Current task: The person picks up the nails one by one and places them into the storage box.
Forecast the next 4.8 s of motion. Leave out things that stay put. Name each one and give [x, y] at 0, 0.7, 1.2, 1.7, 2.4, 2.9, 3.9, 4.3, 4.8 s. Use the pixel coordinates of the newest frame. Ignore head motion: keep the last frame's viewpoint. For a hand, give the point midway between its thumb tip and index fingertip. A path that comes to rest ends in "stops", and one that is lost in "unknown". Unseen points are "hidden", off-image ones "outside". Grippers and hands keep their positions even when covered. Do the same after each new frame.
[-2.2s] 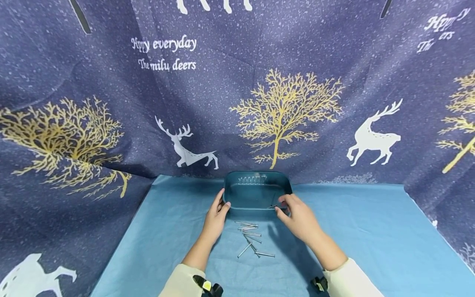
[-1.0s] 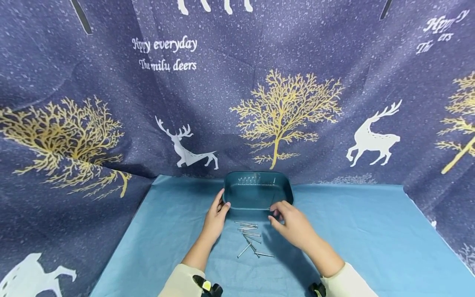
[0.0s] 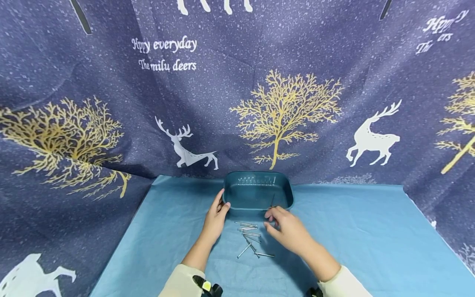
right hand: [265, 223] [261, 229] [258, 233] [256, 235] [253, 239] [253, 239] [257, 241] stops

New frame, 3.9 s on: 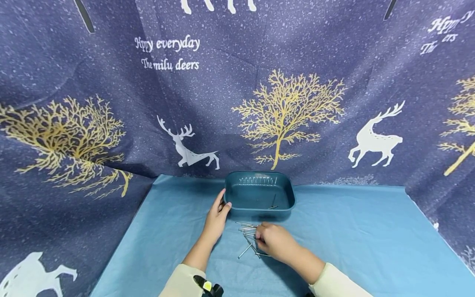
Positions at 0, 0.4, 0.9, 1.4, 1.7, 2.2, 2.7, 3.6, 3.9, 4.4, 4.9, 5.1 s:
silver nail: [252, 238] [252, 238] [253, 237] [252, 236] [253, 235] [253, 232] [257, 225] [262, 216] [263, 214] [266, 208] [269, 202] [271, 200]
right hand: [258, 242] [259, 242] [258, 241] [258, 240] [259, 239] [259, 236] [262, 229] [267, 221] [268, 220] [271, 214] [274, 209] [275, 206]

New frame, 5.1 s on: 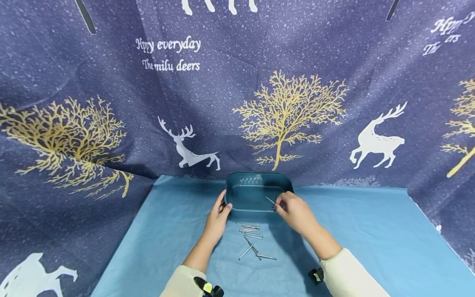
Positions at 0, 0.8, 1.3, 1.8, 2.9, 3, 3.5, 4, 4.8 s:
silver nail: [272, 201] [267, 209] stops
right hand: [276, 208] [276, 197] [278, 197] [277, 199] [270, 209] [269, 211] [266, 216] [264, 222] [260, 229]

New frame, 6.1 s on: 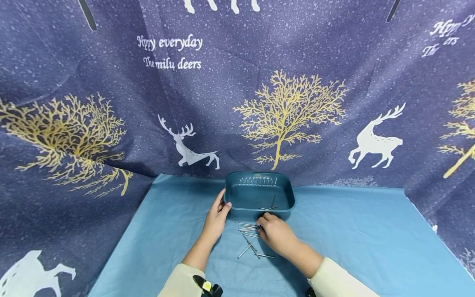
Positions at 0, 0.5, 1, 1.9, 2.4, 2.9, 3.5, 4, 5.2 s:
silver nail: [250, 228] [251, 229] [251, 230] [251, 232] [251, 231] [252, 223] [254, 219] [256, 216] [259, 206]
right hand: [257, 229] [257, 231] [260, 234] [260, 233] [261, 231] [260, 228] [262, 224] [263, 221] [267, 212]

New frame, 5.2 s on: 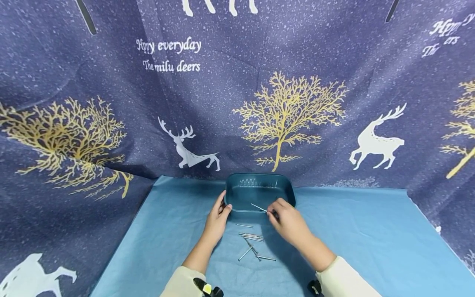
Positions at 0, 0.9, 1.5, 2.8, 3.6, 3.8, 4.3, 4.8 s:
right hand: [268, 214] [270, 207] [269, 199] [267, 205] [264, 213] [263, 215] [260, 222] [257, 227]

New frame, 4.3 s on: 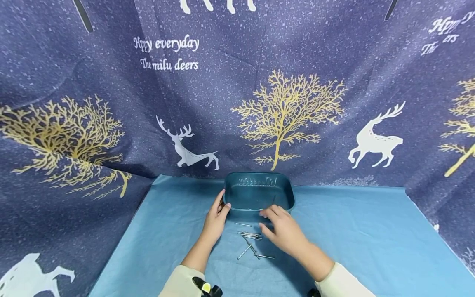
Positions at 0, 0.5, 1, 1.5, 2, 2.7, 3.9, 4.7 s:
right hand: [259, 221] [255, 226] [254, 229] [250, 230] [252, 234] [257, 234] [258, 232] [258, 226]

